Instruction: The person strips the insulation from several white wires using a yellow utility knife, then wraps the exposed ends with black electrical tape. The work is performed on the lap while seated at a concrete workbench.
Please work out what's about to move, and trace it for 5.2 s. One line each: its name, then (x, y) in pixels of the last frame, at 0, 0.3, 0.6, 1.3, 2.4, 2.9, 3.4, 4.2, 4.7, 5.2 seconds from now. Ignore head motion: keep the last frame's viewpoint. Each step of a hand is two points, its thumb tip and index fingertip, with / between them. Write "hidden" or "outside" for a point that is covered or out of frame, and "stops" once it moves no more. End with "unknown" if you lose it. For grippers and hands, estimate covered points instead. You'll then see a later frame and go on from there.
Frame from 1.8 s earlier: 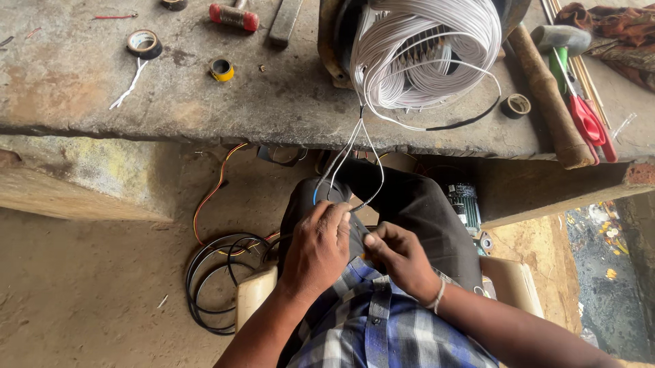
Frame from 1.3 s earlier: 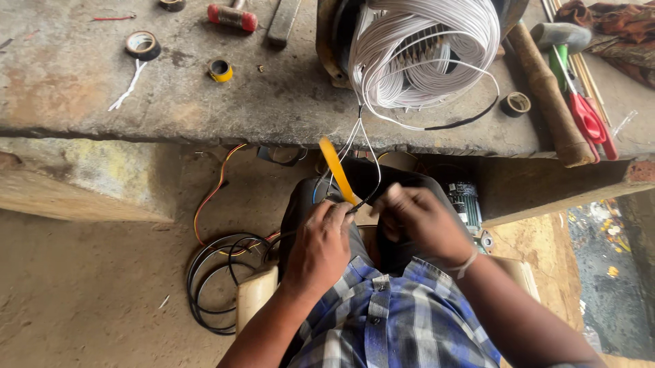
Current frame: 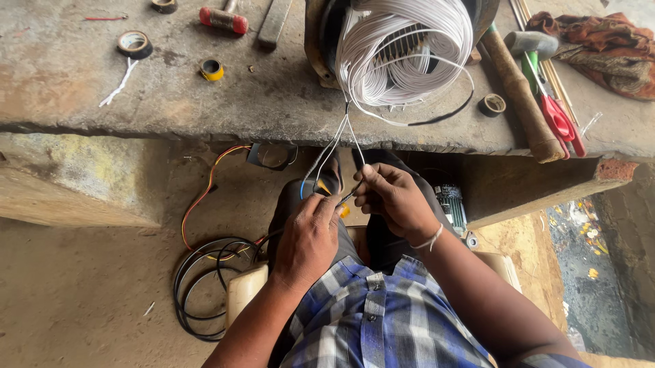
yellow and black tape strip: (340, 206) (350, 223) (339, 205) (367, 208) (360, 209) (329, 195) (374, 230) (356, 221) (357, 193) (353, 211)
left hand: (340, 211)/(338, 197) (331, 200)/(330, 188) (327, 208)/(332, 192) (335, 204)/(333, 193) (334, 209)/(334, 198) (339, 214)/(343, 200) (339, 209)/(339, 196) (337, 211)/(340, 197) (336, 213)/(338, 197) (339, 208)/(342, 197)
right hand: (370, 173)/(362, 180) (369, 167)/(366, 174) (363, 171)/(353, 178) (367, 213)/(369, 225) (365, 219)/(364, 223) (361, 193)/(347, 195) (375, 227)/(370, 233) (353, 201)/(339, 191) (363, 197)/(366, 210) (360, 199)/(344, 192)

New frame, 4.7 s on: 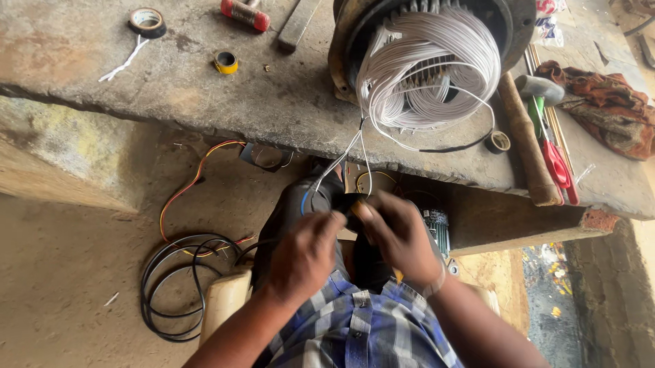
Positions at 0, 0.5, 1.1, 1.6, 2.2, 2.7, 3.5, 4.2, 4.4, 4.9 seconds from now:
yellow and black tape strip: (357, 209) (350, 225) (342, 196) (346, 244) (341, 172) (344, 242) (340, 196) (342, 228) (339, 246) (347, 190)
left hand: (334, 226)/(339, 210) (338, 221)/(341, 210) (334, 227)/(340, 206) (336, 221)/(340, 205) (334, 221)/(333, 204) (335, 216)/(336, 203) (334, 222)/(335, 206) (337, 219)/(337, 209) (334, 216)/(331, 206) (330, 218)/(325, 206)
right hand: (363, 213)/(364, 226) (359, 215)/(343, 205) (349, 201)/(350, 213) (345, 224)/(341, 226) (383, 174)/(361, 192) (361, 185)/(359, 190) (353, 197)/(348, 212) (351, 201)/(334, 199) (347, 225)/(344, 234) (368, 175)/(351, 197)

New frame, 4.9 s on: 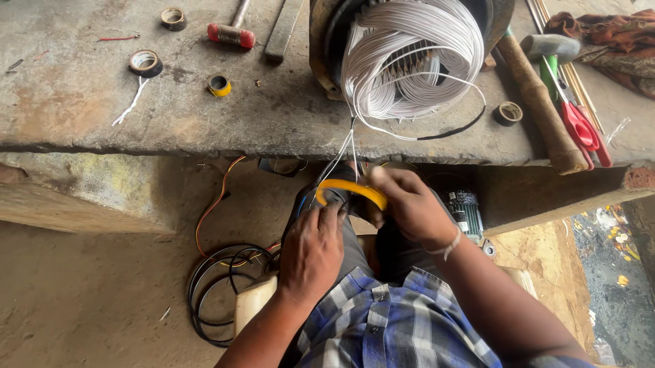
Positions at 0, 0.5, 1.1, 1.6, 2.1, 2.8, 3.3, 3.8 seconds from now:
yellow and black tape strip: (353, 188) (355, 234) (359, 213) (386, 233) (361, 211) (342, 188) (361, 211) hidden
left hand: (340, 217)/(335, 206) (343, 216)/(339, 206) (348, 212)/(343, 202) (342, 211)/(338, 203) (352, 208)/(348, 200) (348, 216)/(344, 198) (348, 210)/(347, 201) (345, 216)/(341, 208)
right hand: (372, 170)/(359, 194) (366, 221)/(365, 232) (370, 175)/(364, 201) (380, 210)/(380, 221) (371, 184)/(356, 186) (350, 192)/(348, 202) (348, 207)/(336, 204) (346, 192)/(349, 203)

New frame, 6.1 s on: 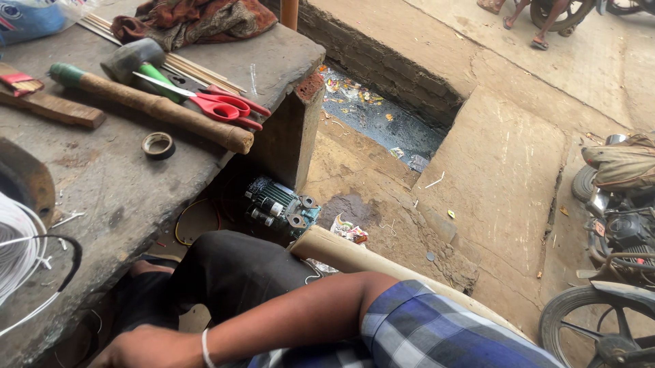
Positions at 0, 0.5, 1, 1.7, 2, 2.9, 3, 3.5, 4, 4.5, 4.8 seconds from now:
yellow and black tape strip: hidden hidden hidden outside outside (174, 297) (171, 304) (175, 338) outside outside outside

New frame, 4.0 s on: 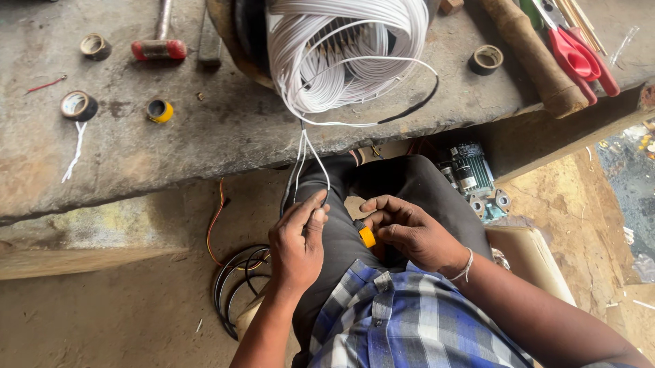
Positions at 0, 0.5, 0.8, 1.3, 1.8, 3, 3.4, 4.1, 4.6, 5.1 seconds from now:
yellow and black tape strip: (366, 236) (363, 242) (350, 225) (348, 247) (341, 229) (342, 241) (334, 229) (369, 201) (397, 163) (390, 198)
bunch of white lead wires with spliced ends: (308, 174) (302, 182) (298, 177) (292, 180) (292, 180) (292, 180) (292, 180) (294, 171) (308, 164) (319, 173)
left hand: (320, 207)/(323, 192) (327, 220)/(286, 192) (325, 233)/(307, 213) (332, 242)/(325, 237) (328, 226)/(322, 223) (333, 244)/(333, 224) (319, 229)/(314, 215) (261, 170)/(244, 149) (321, 210)/(301, 188) (337, 222)/(335, 213)
right hand: (379, 231)/(364, 211) (359, 224)/(353, 208) (350, 231)/(348, 211) (343, 245)/(335, 223) (344, 235)/(342, 231) (345, 232)/(339, 219) (345, 224)/(343, 228) (367, 191)/(366, 197) (398, 148)/(388, 153) (396, 196)/(396, 197)

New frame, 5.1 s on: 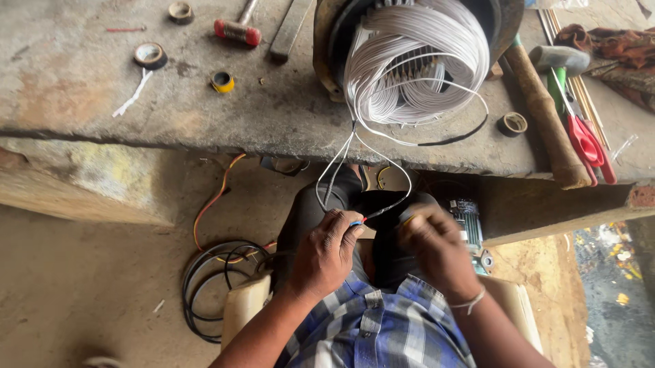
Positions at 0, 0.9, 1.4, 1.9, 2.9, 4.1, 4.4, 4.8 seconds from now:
yellow and black tape strip: (407, 220) (356, 231) (360, 224) (353, 203) hidden (363, 216) (368, 215) (364, 236)
right hand: (414, 219)/(412, 221) (362, 216)/(360, 210) (362, 228)/(359, 234) (362, 202)/(357, 208) (360, 224)/(350, 223) (393, 205)/(389, 213) (398, 204)/(388, 204) (372, 236)/(361, 212)

